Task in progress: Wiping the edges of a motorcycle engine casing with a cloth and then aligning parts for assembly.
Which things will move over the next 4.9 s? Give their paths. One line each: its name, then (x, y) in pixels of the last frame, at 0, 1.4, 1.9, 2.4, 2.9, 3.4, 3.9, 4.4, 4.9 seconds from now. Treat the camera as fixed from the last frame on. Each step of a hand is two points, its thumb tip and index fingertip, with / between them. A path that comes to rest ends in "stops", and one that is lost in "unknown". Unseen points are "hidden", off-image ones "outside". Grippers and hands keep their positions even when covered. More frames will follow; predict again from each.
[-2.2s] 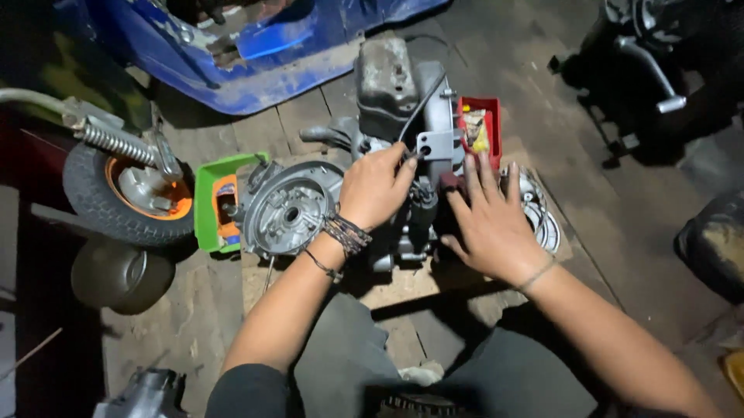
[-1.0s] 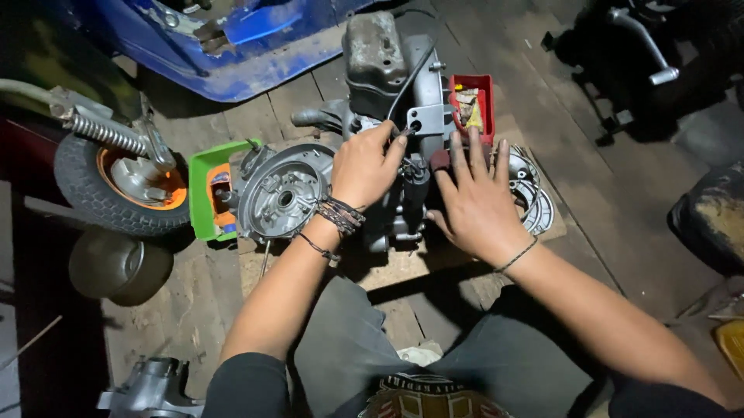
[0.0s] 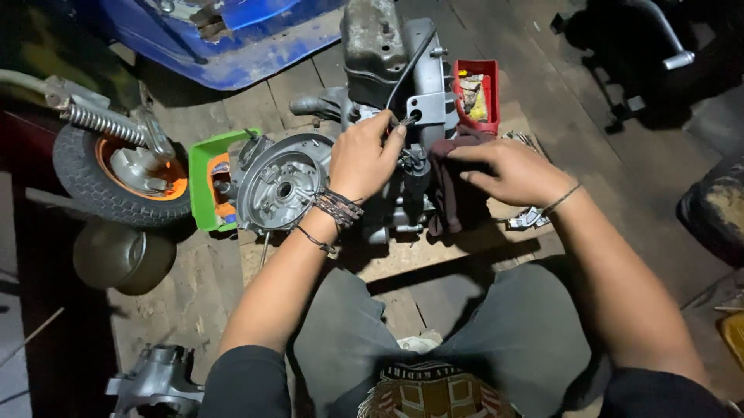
maroon cloth rag: (455, 176) (450, 180) (446, 173) (446, 167) (454, 161) (456, 158) (461, 151) (463, 149) (462, 156)
right hand: (469, 178)/(450, 159) (469, 188)/(451, 163) (463, 178)/(447, 145) (458, 178)/(453, 147) (454, 204)/(450, 170) (451, 201)/(447, 166) (437, 198)/(448, 151) (438, 204)/(449, 147) (434, 212)/(446, 156)

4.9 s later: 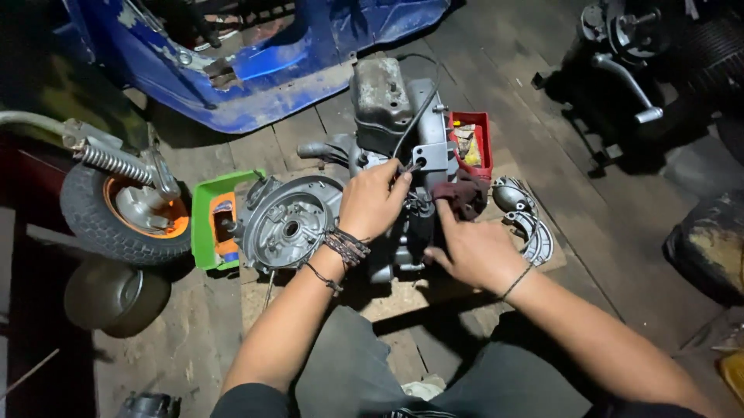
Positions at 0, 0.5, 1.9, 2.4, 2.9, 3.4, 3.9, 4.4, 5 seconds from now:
maroon cloth rag: (460, 199) (462, 196) (439, 208) (455, 194) (439, 211) (436, 211) (433, 207) (426, 214) (433, 197)
right hand: (435, 251)/(445, 199) (441, 243)/(451, 191) (459, 208)/(432, 185) (444, 253)/(443, 194) (447, 189)/(444, 184) (446, 176)/(453, 173) (444, 174)/(456, 168) (429, 192)/(437, 189) (428, 184)/(435, 188)

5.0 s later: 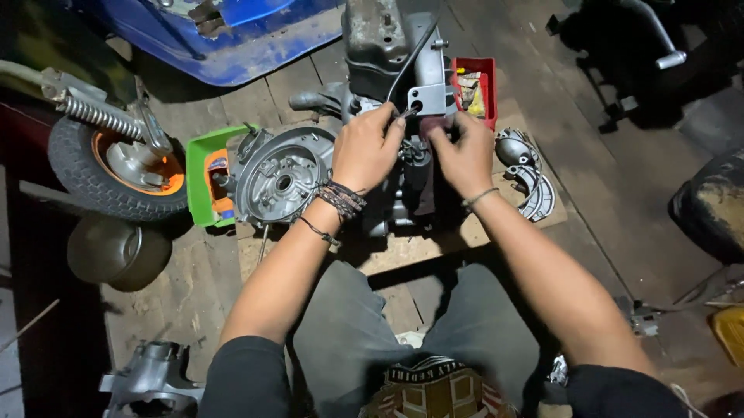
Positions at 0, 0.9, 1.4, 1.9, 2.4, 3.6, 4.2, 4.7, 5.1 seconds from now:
maroon cloth rag: (437, 145) (442, 170) (443, 171) (443, 170) (437, 163) (447, 179) (444, 176) stops
left hand: (398, 118)/(393, 127) (400, 119)/(395, 121) (402, 119)/(393, 127) (400, 115)/(392, 129) (399, 117)/(392, 132) (411, 114)/(405, 124) (411, 113)/(409, 124) (412, 112)/(403, 128) (409, 115)/(405, 119)
right hand: (432, 131)/(440, 135) (443, 139)/(445, 135) (445, 139)/(443, 135) (445, 134)/(449, 136) (444, 127)/(449, 135) (452, 140)/(454, 145) (453, 141)/(452, 145) (450, 140)/(459, 145) (454, 132)/(457, 139)

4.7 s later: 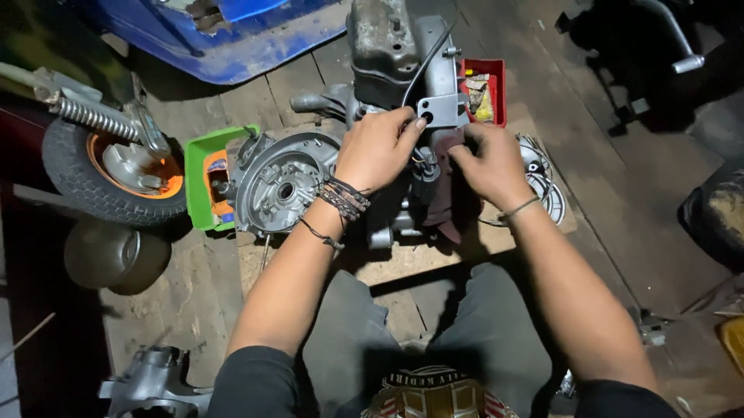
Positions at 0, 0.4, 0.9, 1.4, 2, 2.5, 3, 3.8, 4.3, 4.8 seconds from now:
maroon cloth rag: (446, 182) (449, 181) (456, 180) (450, 178) (446, 182) (443, 184) (442, 185) (439, 195) (451, 184) (447, 184)
right hand: (455, 150)/(465, 155) (460, 142)/(462, 149) (449, 119)/(496, 105) (426, 120)/(480, 92) (449, 130)/(495, 71) (445, 135)/(478, 75) (438, 142)/(483, 69) (439, 159)/(489, 83) (443, 135)/(493, 68) (442, 127)/(495, 62)

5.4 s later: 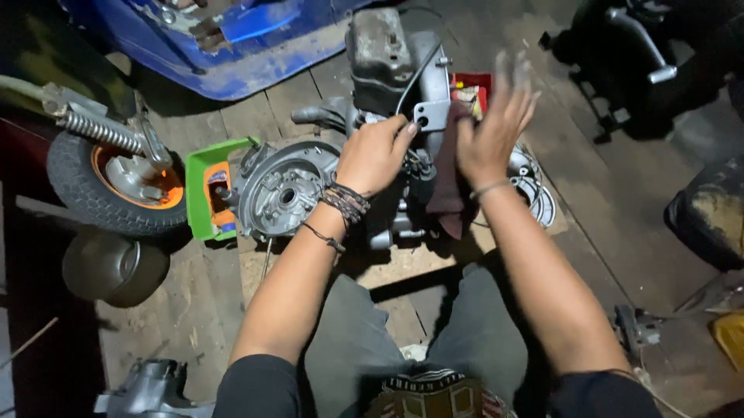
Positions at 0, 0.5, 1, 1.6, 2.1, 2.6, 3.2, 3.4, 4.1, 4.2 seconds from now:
maroon cloth rag: (450, 174) (451, 183) (451, 182) (451, 180) (452, 179) (453, 181) (452, 190) (449, 189) stops
right hand: (471, 119)/(500, 63) (430, 135)/(484, 67) (446, 134)/(487, 59) (419, 109)/(454, 70) (443, 112)/(457, 83) (429, 130)/(473, 61) (440, 153)/(467, 69) (440, 144)/(486, 54) (441, 138)/(485, 54) (443, 159)/(476, 71)

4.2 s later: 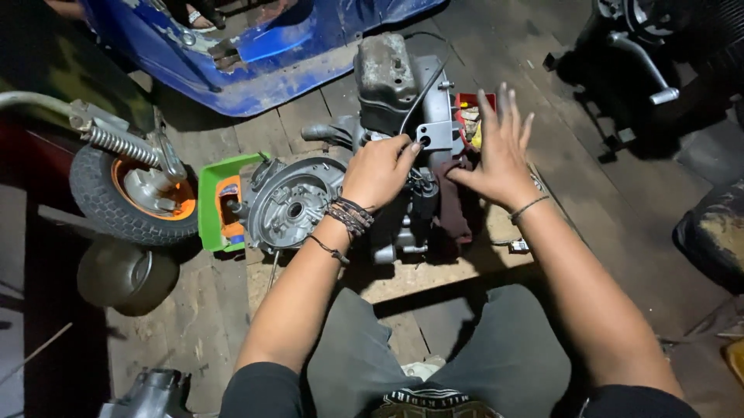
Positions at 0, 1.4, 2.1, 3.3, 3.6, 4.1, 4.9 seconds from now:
maroon cloth rag: (452, 203) (476, 172) (462, 158) (459, 205) (496, 179) (443, 155) (442, 143)
right hand: (450, 176)/(481, 92) (507, 130)/(496, 147) (466, 196)/(465, 180) (477, 209)/(458, 192) (537, 151)/(519, 142) (449, 155)/(440, 130) (455, 189)/(441, 144)

